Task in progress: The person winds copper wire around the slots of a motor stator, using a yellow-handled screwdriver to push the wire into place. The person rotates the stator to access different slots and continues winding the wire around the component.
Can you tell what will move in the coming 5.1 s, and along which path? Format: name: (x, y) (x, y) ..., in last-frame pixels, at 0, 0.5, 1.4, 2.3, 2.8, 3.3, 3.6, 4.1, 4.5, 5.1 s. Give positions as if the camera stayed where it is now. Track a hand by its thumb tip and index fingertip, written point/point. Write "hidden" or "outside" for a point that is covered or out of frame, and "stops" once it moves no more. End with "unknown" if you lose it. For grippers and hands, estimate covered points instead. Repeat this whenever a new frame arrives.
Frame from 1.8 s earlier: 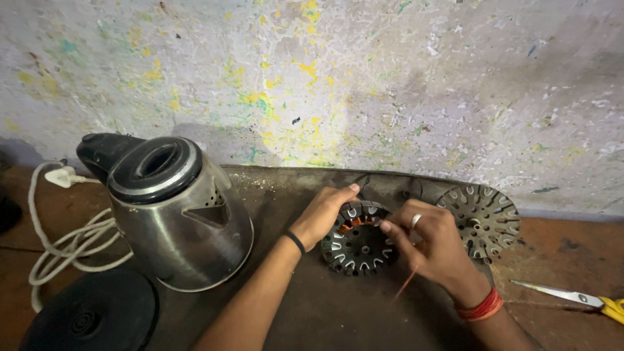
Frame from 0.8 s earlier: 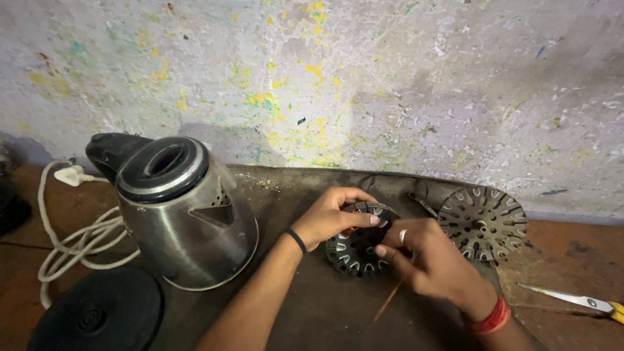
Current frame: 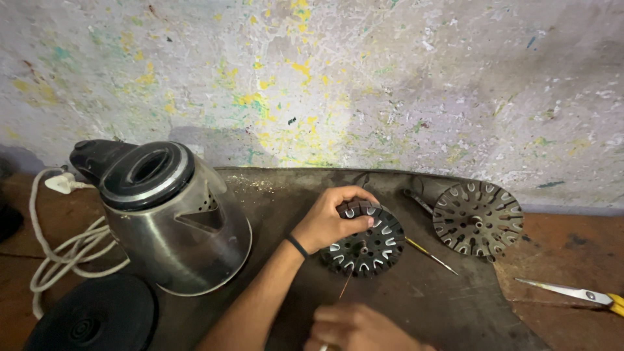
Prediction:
yellow-handled screwdriver: (413, 243) (413, 243) (480, 180) (443, 237) (474, 219) (464, 211) (457, 215) (447, 231) (444, 222) (402, 222)
thin copper wire: (346, 284) (339, 297) stops
left hand: (372, 224)/(375, 207) (365, 205)/(376, 204) (366, 218)/(375, 204) (360, 220)/(373, 205) (367, 223)/(376, 208) (371, 225)/(374, 207) (368, 226)/(374, 207) (368, 221)/(375, 207) (370, 221)/(374, 207) (362, 204)/(371, 199)
right hand: outside/(333, 350) (428, 224)/(427, 220) (418, 198)/(421, 187) (385, 228)/(380, 222) (411, 217)/(406, 214) (399, 217)/(395, 216) (394, 220)/(390, 220) (389, 220)/(388, 217) (392, 218)/(389, 214) (414, 214)/(417, 204)

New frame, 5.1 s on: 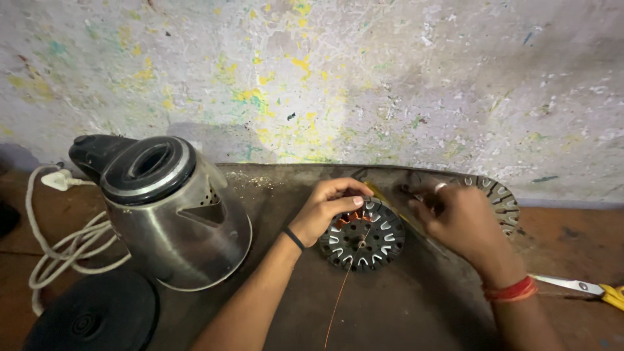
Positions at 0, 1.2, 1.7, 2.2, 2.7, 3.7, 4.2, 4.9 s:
thin copper wire: (340, 292) (401, 282) (413, 271) (400, 278) (397, 317) (385, 284) (383, 286) (346, 300)
left hand: (361, 200)/(370, 196) (358, 214)/(368, 219) (362, 200)/(365, 199) (366, 205)/(372, 198) (358, 201)/(373, 196) (368, 206)/(371, 208) (368, 223)/(372, 199) (369, 219)/(376, 203)
right hand: (413, 210)/(416, 200) (389, 237)/(383, 233) (405, 208)/(406, 211) (395, 215)/(399, 217) (384, 232)/(388, 231) (385, 247)/(389, 245) (384, 250)/(388, 248) (361, 286)/(364, 282)

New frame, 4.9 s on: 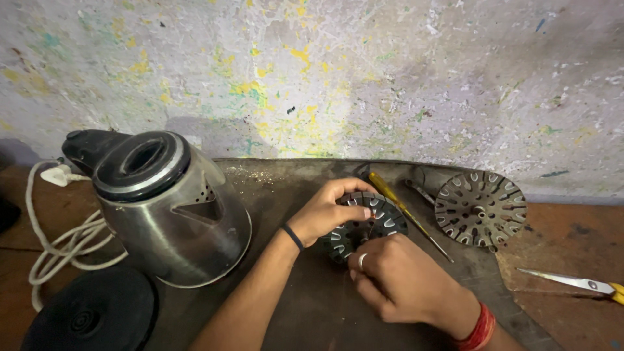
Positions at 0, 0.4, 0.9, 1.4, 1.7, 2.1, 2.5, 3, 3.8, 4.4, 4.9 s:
thin copper wire: (345, 297) (334, 291) (325, 308) (365, 240) (349, 265) (363, 240) (351, 262) (340, 286) hidden hidden (365, 242)
left hand: (369, 215)/(376, 198) (370, 215)/(372, 198) (374, 216)/(372, 191) (375, 219)/(373, 194) (375, 218)/(376, 198) (372, 212)/(376, 197) (376, 216)/(377, 196) (377, 218)/(376, 198) (365, 205)/(373, 195) (362, 199)/(373, 196) (371, 206)/(376, 195)
right hand: (360, 284)/(363, 280) (352, 276)/(360, 277) (348, 278)/(365, 282) (339, 295)/(353, 296) (324, 346)/(332, 339) (338, 346)/(327, 334) (354, 270)/(363, 266) outside (371, 244)/(366, 218) (336, 312)/(338, 306) (360, 304)/(367, 300)

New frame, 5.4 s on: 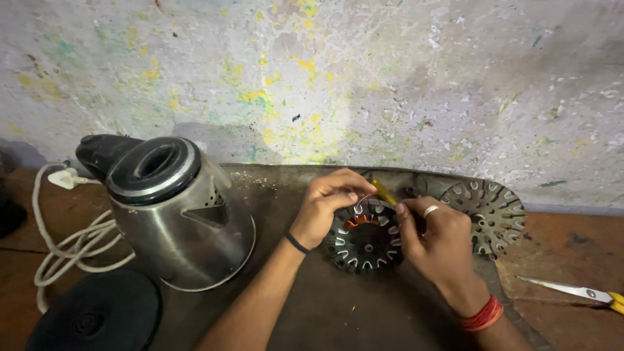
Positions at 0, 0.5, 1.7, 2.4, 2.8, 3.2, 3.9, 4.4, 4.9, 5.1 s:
thin copper wire: (371, 197) (382, 245) (376, 239) (377, 240) (373, 241) (366, 254) (366, 261) (359, 277) (361, 280) (369, 268)
left hand: (352, 199)/(369, 192) (354, 218)/(386, 194) (346, 207)/(376, 196) (360, 209)/(383, 197) (380, 226)/(388, 196) (373, 209)/(385, 203) (363, 209)/(382, 201) (373, 214)/(378, 204) (372, 217)/(372, 209) (368, 210)/(376, 200)
right hand: (402, 206)/(403, 205) (401, 208)/(399, 200) (391, 229)/(393, 227) (390, 226)/(392, 223) (387, 227)/(390, 223) (373, 249)/(378, 245) (373, 255)/(380, 249) (369, 256)/(377, 253) (364, 258)/(373, 252) (371, 238)/(379, 229)

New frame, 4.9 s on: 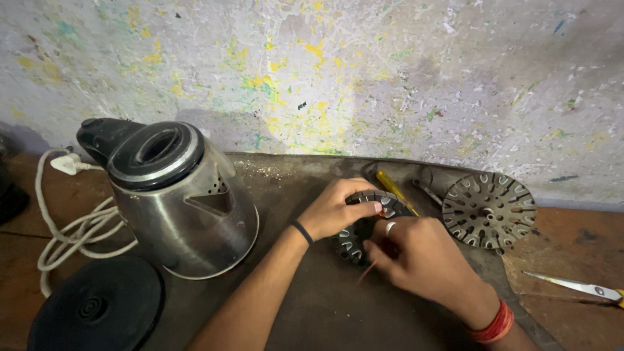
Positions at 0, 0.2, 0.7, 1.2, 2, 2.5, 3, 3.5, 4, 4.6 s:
thin copper wire: (367, 271) (375, 260) (387, 241) (381, 244) (363, 287) (372, 240) (373, 245) (369, 250) (355, 272) (370, 242)
left hand: (379, 208)/(379, 200) (375, 200)/(383, 191) (360, 177)/(375, 189) (364, 181)/(373, 193) (379, 196)/(375, 213) (380, 208)/(383, 192) (384, 216)/(384, 197) (386, 220)/(385, 197) (382, 212)/(390, 188) (385, 216)/(387, 196)
right hand: (370, 249)/(379, 244) (378, 230)/(386, 220) (385, 215)/(388, 202) (379, 225)/(386, 219) (373, 272)/(382, 273) (342, 302)/(354, 307) (337, 324)/(356, 319) (331, 326)/(349, 317) outside/(359, 349) (342, 324)/(323, 304)

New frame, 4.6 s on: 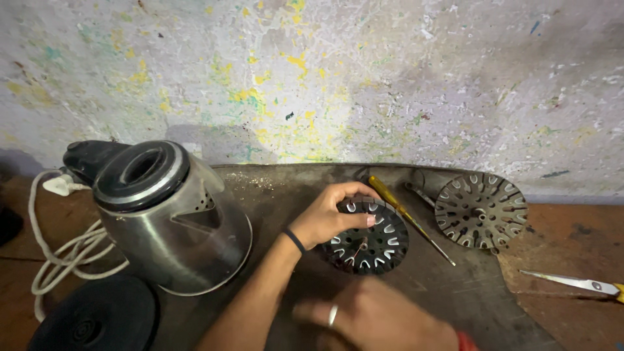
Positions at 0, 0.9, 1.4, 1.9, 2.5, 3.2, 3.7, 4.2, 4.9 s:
thin copper wire: (359, 250) (334, 266) (357, 274) (361, 270) (367, 253) (373, 233) (373, 250) (364, 266) (364, 266)
left hand: (374, 223)/(376, 202) (373, 221)/(375, 205) (375, 221)/(375, 203) (375, 219)/(375, 201) (370, 208)/(375, 190) (358, 215)/(382, 201) (361, 214)/(381, 188) (365, 202)/(373, 194) (360, 193)/(367, 196)
right hand: (334, 335)/(313, 315) (351, 269)/(366, 270) outside/(354, 348) outside/(368, 349) (358, 271)/(370, 273) (382, 216)/(390, 212) (387, 220)/(386, 196) (386, 222)/(376, 200) (377, 210)/(374, 200)

